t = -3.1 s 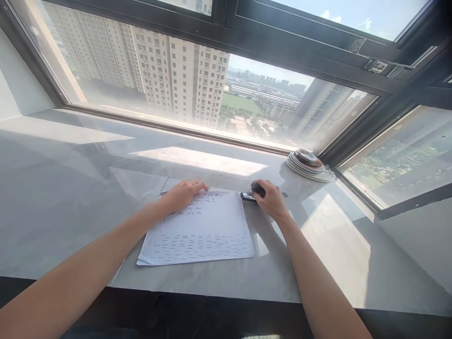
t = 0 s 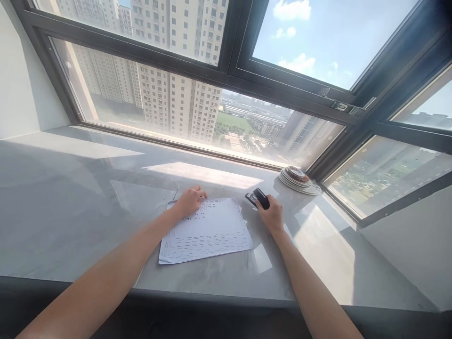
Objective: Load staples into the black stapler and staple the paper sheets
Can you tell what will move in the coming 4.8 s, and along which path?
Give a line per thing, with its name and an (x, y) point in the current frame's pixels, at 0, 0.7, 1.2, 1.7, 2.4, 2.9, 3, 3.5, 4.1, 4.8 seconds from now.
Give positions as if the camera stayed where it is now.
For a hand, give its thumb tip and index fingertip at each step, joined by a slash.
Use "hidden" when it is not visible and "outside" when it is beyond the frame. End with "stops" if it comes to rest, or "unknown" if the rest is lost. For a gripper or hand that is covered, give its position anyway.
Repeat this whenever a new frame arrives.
black stapler: (258, 199) (233, 222) (298, 234) (203, 256) stops
stack of handwritten paper sheets: (206, 230) (225, 232) (276, 238) (282, 240) (266, 234) (239, 228) (239, 228) (226, 229) (201, 227) (197, 224)
left hand: (203, 198)/(207, 201) (185, 178)/(193, 181) (198, 192)/(201, 197) (198, 192)/(201, 197) (196, 192)/(199, 196) (145, 198)/(147, 192) (125, 205)/(126, 198) (113, 216)/(117, 205) (113, 214)/(118, 204) (111, 212)/(116, 204)
right hand: (257, 200)/(261, 201) (236, 225)/(241, 226) (286, 233)/(293, 237) (311, 220)/(298, 222) (275, 215)/(272, 204) (240, 206)/(239, 197) (227, 205)/(227, 196) (198, 207)/(198, 194) (168, 201)/(170, 190) (195, 213)/(195, 200)

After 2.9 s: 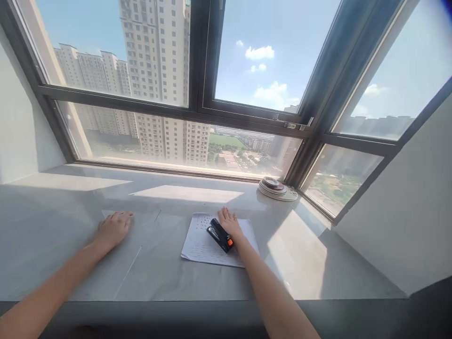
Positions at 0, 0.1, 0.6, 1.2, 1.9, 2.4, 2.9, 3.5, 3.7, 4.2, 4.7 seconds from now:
stack of handwritten paper sheets: (220, 240) (219, 241) (208, 243) (184, 243) (178, 240) (199, 256) (202, 256) (205, 259) stops
left hand: (132, 222)/(135, 217) (113, 230)/(115, 224) (101, 241)/(106, 231) (101, 239)/(107, 230) (99, 238)/(105, 230) (99, 236)/(105, 229) (101, 236)/(106, 228) (102, 236)/(106, 228) (102, 236)/(106, 228) (103, 237)/(107, 228) (101, 240)/(107, 233)
right hand: (220, 220)/(221, 211) (208, 220)/(209, 211) (182, 225)/(183, 214) (153, 222)/(156, 212) (177, 230)/(179, 219) (205, 244)/(202, 230) (212, 243)/(207, 235) (235, 263)/(231, 248) (235, 262)/(229, 246) (234, 262)/(227, 246) (236, 266)/(231, 247)

